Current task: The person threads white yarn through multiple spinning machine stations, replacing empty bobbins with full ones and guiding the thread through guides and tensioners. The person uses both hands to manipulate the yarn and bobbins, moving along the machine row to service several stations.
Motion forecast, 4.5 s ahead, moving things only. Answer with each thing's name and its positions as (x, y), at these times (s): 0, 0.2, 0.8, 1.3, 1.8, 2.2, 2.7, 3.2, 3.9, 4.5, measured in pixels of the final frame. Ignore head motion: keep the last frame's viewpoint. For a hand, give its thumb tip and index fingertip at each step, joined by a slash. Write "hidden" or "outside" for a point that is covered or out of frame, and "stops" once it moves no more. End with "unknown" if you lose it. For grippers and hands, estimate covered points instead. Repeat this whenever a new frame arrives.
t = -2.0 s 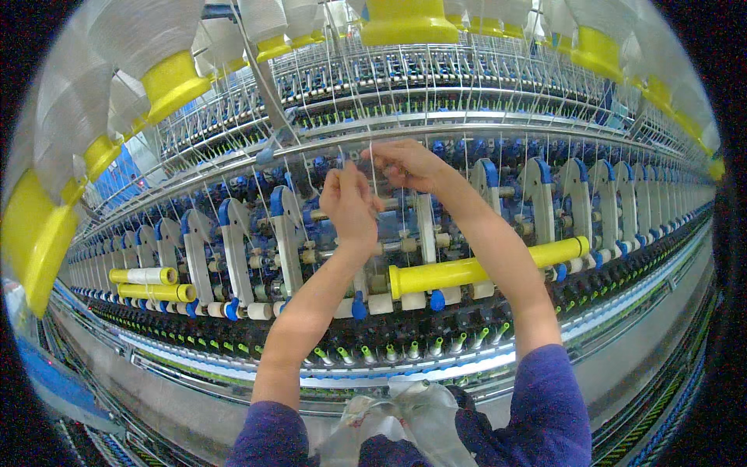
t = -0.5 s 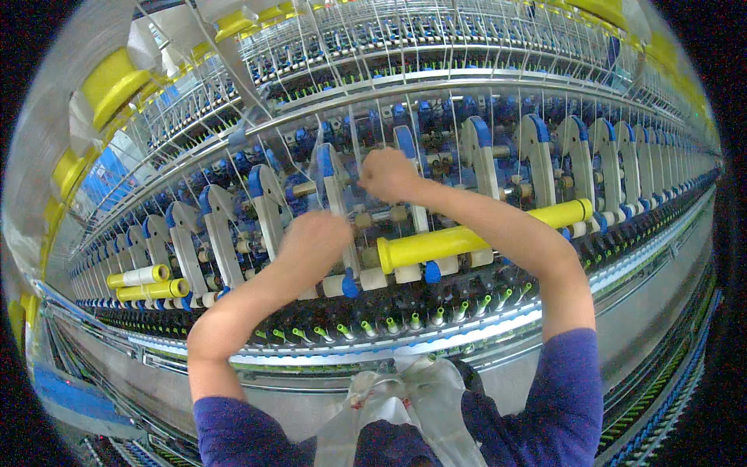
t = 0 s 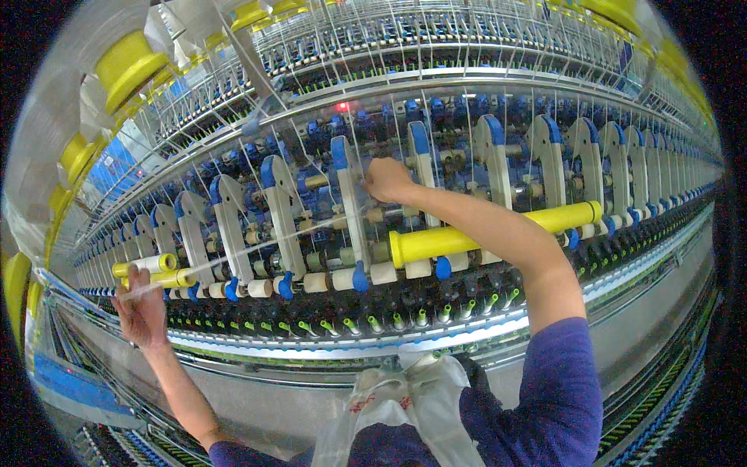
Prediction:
white roving strand: (233, 255) (288, 260) (352, 217) (127, 221) outside hidden hidden hidden hidden hidden
left hand: (119, 291)/(131, 291) (195, 254)/(204, 261) (358, 230)/(347, 230) (62, 269)/(128, 173) unknown
right hand: (365, 185)/(375, 184) (373, 191)/(376, 187) (368, 193)/(372, 190) (373, 199)/(380, 185) (513, 464)/(527, 463) unknown

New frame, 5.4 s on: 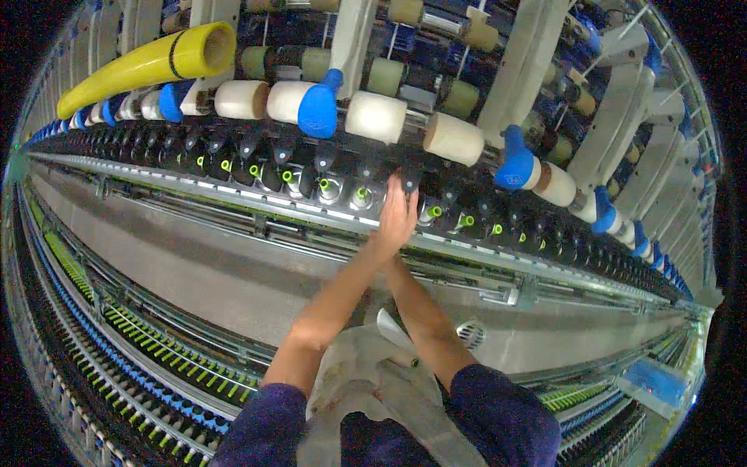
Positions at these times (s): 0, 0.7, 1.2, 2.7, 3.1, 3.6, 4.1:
white yarn bobbin on green tube: (399, 198) (449, 265) (382, 298) (278, 305) (263, 315) (253, 331) (247, 345)
left hand: (412, 189)/(404, 169) (451, 330)/(463, 185) (382, 340)/(360, 223) (272, 316)/(263, 271) (238, 326)/(241, 282) (191, 318)/(222, 300) (209, 344)/(197, 300)
right hand: (362, 238)/(361, 232) (427, 313)/(426, 295) (400, 269)/(382, 261) (328, 333)/(324, 297) (321, 332)/(304, 336) (302, 348)/(297, 335) (303, 352)/(283, 369)

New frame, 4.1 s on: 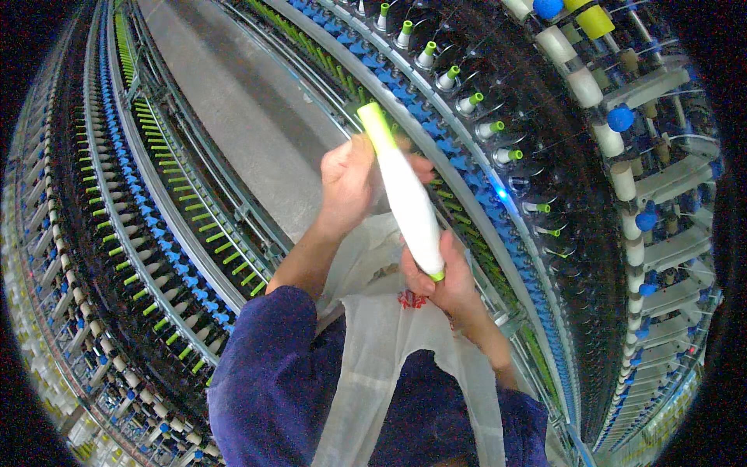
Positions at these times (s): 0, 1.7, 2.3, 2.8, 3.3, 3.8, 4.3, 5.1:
white yarn bobbin on green tube: (405, 193) (354, 169) (374, 140) (508, 183) (522, 179) (491, 171) stops
left hand: (390, 163)/(397, 117) (369, 177)/(383, 164) (388, 94)/(393, 98) (491, 177)/(503, 166) (533, 190)/(539, 177) (469, 182)/(468, 184) (493, 252)/(496, 247) (545, 266)/(552, 265)
right hand: (453, 233)/(405, 239) (614, 285)/(611, 282) (505, 208)/(511, 194) (525, 183)/(526, 182) (602, 189)/(592, 180) (633, 212)/(621, 202) (517, 211)/(515, 211) (563, 293)/(595, 287)

